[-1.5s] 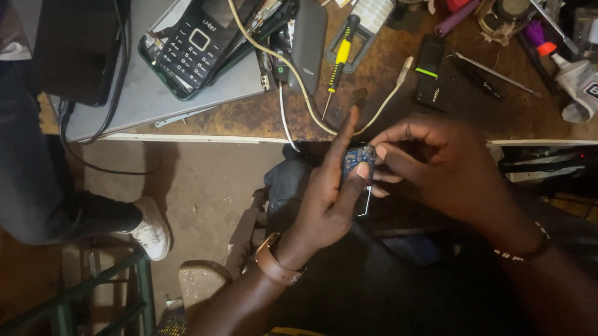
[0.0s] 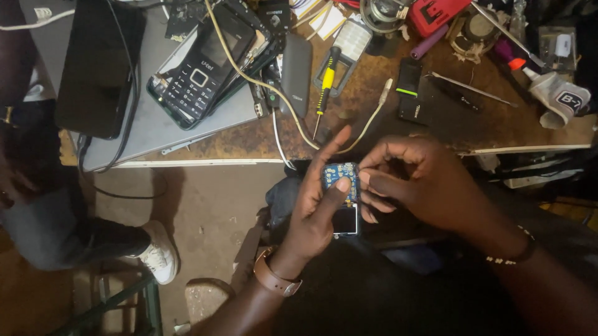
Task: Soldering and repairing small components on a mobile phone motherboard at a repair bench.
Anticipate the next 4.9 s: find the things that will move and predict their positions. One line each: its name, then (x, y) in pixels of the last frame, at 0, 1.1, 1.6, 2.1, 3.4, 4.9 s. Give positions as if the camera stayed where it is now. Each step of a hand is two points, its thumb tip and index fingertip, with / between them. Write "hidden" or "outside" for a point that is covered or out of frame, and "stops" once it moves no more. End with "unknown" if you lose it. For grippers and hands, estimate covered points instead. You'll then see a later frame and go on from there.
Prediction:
blue phone motherboard with screen: (341, 196) (337, 192) (335, 193) (319, 182) (323, 183) (320, 188)
black tweezers: (455, 94) (455, 94) (407, 134) (358, 174) (365, 173) (361, 181)
left hand: (346, 180)/(344, 134) (349, 171)/(350, 160) (345, 175)/(350, 157) (325, 166)/(333, 152) (327, 168)/(336, 154) (331, 169)/(335, 163)
right hand: (361, 177)/(363, 184) (492, 90)/(489, 83) (445, 94)/(447, 81) (351, 185)/(356, 171) (358, 179)/(356, 172) (361, 190)/(363, 188)

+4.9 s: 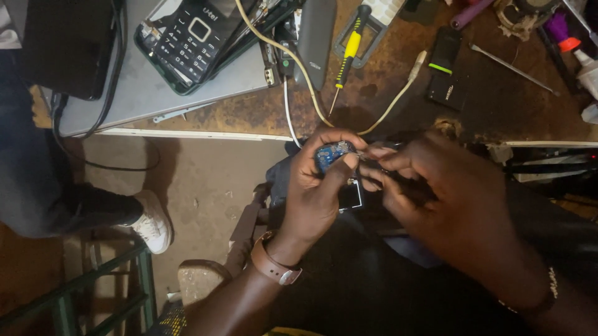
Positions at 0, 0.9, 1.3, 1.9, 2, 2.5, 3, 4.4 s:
blue phone motherboard with screen: (339, 175) (341, 173) (342, 173) (342, 170) (339, 170) (354, 182) (357, 187) (358, 187)
black tweezers: (383, 168) (380, 165) (374, 161) (381, 181) (366, 167) (406, 158) (406, 160) (415, 153)
left hand: (355, 153)/(359, 146) (357, 154)/(363, 143) (357, 153)/(364, 143) (359, 155)/(365, 146) (356, 154)/(362, 144) (370, 168)/(360, 114) (375, 171)/(366, 115) (377, 175)/(368, 117)
right hand: (385, 180)/(390, 178) (387, 180)/(384, 175) (386, 172)/(382, 169) (376, 185)/(378, 177) (375, 184)/(380, 179) (382, 164)/(378, 154) (380, 169)/(389, 174) (375, 169)/(380, 178)

